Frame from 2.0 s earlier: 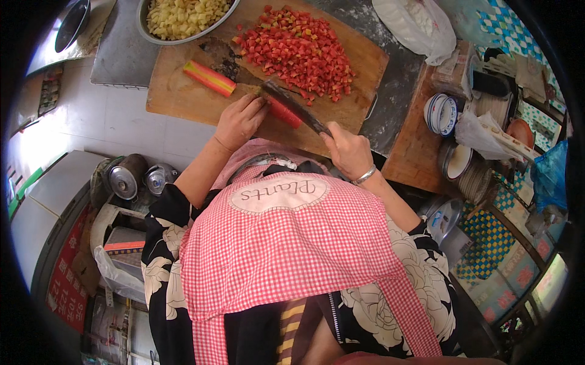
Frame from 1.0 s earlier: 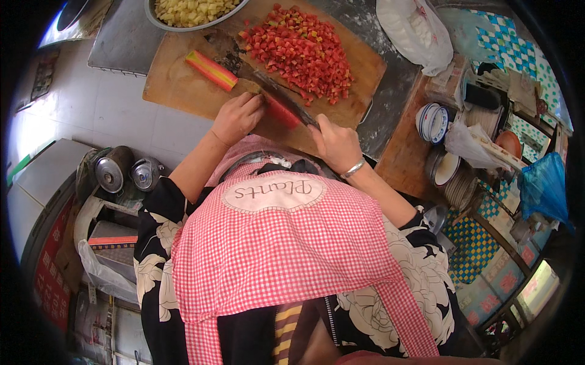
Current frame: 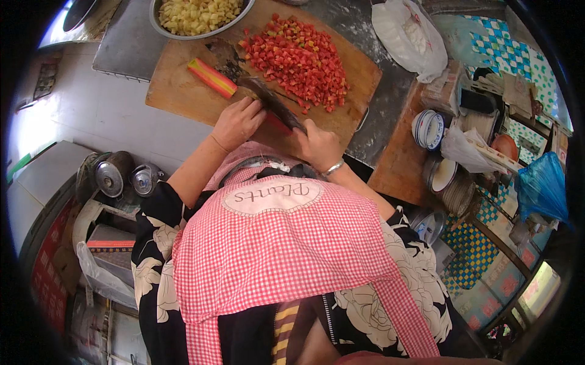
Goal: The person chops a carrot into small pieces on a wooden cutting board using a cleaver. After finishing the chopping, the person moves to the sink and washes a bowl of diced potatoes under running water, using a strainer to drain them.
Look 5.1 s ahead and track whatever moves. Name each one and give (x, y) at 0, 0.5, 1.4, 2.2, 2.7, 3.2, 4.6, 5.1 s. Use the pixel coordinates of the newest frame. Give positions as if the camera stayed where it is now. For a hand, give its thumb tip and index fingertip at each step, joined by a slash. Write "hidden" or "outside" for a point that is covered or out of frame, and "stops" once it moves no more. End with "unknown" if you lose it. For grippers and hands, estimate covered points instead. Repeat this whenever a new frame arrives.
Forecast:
steel cleaver: (272, 103) (301, 104) (292, 101) (275, 99) (270, 104) (271, 99) (288, 87) (271, 100)
left hand: (256, 122)/(262, 111) (262, 125)/(270, 116) (268, 124)/(277, 108) (267, 122)/(275, 112) (267, 123)/(274, 113) (266, 123)/(271, 115) (273, 114)/(279, 107) (266, 120)/(273, 110)
right hand: (296, 131)/(307, 128) (324, 131)/(334, 130) (313, 129)/(321, 127) (306, 130)/(307, 124) (300, 130)/(306, 126) (296, 129)/(302, 125) (311, 119)/(318, 117) (303, 131)/(308, 128)

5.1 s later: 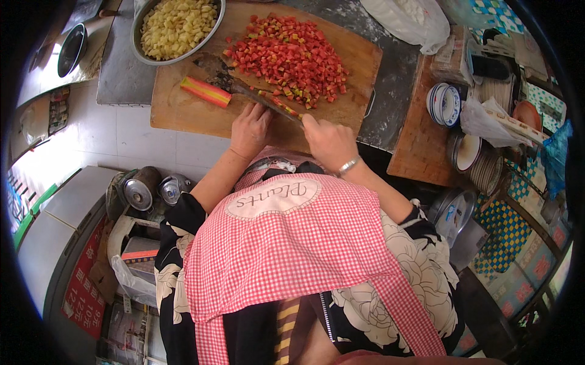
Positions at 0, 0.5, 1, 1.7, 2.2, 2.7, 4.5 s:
right hand: (306, 126)/(311, 123) (300, 123)/(308, 121) (298, 124)/(305, 122) (295, 130)/(305, 128) (297, 135)/(306, 132) (294, 134)/(303, 132) (295, 125)/(304, 124)

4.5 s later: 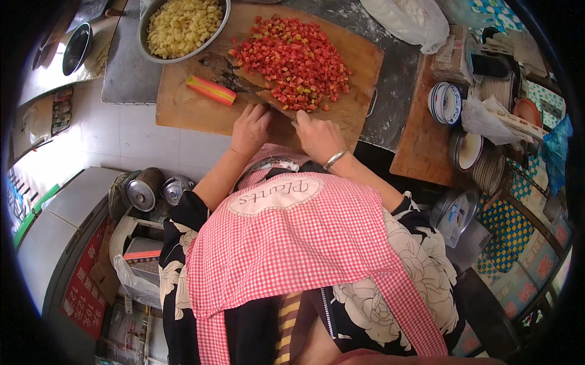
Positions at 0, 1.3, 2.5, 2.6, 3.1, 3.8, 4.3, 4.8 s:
steel cleaver: (269, 102) (283, 123) (325, 94) (318, 96) (310, 103) (284, 96) (278, 101) (269, 103)
red carrot piece with yellow core: (211, 90) (211, 90) (211, 90) (211, 90) (211, 90) (215, 90) (263, 113) (265, 117)
left hand: (266, 123)/(272, 112) (233, 114)/(233, 110) (319, 81)/(329, 72) (317, 77)/(325, 68) (243, 76)/(245, 63) (210, 98)/(214, 84) (256, 125)/(263, 113) (257, 125)/(262, 114)
right hand: (299, 124)/(307, 122) (317, 137)/(326, 133) (358, 94)/(361, 96) (359, 95)/(361, 97) (357, 111)/(361, 108) (317, 116)/(325, 116) (311, 126)/(319, 123) (305, 128)/(313, 123)

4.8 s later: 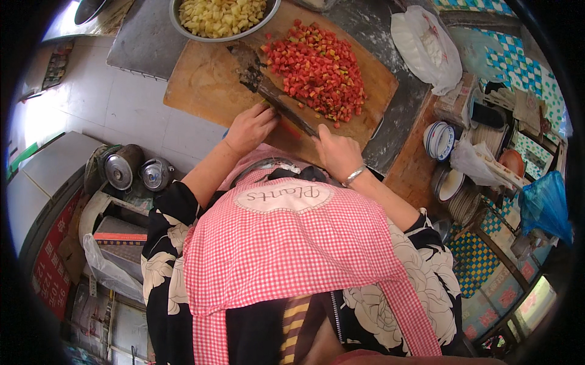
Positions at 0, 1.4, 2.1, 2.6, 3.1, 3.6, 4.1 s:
steel cleaver: (285, 108) (279, 116) (287, 95) (305, 105) (298, 104) (282, 107) (285, 104)
red carrot piece with yellow core: (286, 123) (286, 118) (286, 117) (277, 124) (299, 121) hidden hidden
left hand: (268, 127)/(275, 118) (264, 130)/(274, 119) (269, 126)/(277, 115) (261, 126)/(271, 117) (280, 129)/(288, 118) (279, 128)/(285, 121) (277, 126)/(281, 120)
right hand: (315, 140)/(324, 137) (310, 147)/(319, 144) (308, 129)/(318, 124) (327, 135)/(336, 131) (323, 131)/(331, 130) (318, 136)/(319, 134) (312, 133)/(318, 133)

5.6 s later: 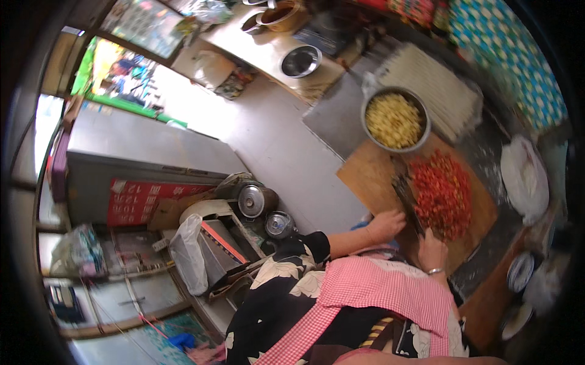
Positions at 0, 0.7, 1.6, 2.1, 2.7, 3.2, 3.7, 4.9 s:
right hand: (421, 240)/(426, 237) (422, 236)/(429, 234) (422, 236)/(429, 233) (418, 237)/(425, 235) (425, 230)/(432, 229) stops

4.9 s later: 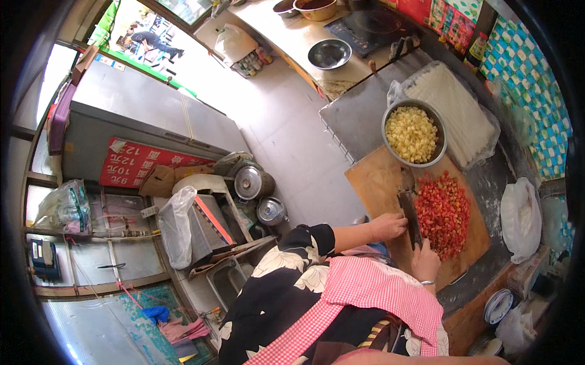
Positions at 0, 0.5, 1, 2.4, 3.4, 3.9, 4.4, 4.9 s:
metal bowl of diced potatoes: (414, 133) (414, 133) (414, 133) (403, 143) (265, 310) (254, 324) (269, 320) (283, 315)
metal faucet lever: hidden hidden hidden (204, 316) (204, 316) (204, 316) (211, 301) (223, 282)
left hand: (398, 235)/(398, 231) (396, 232)/(397, 231) (400, 195)/(404, 191) (387, 163)/(384, 160) (284, 317)/(285, 314) (274, 329)/(275, 328) (284, 329)/(287, 326) (293, 327)/(299, 327)
right hand: (416, 246)/(423, 244) (416, 242)/(422, 241) (419, 257)/(423, 258) (416, 246)/(422, 239) (274, 267)/(275, 264) (216, 306)/(213, 300) (218, 307)/(211, 301) (261, 289)/(261, 288)

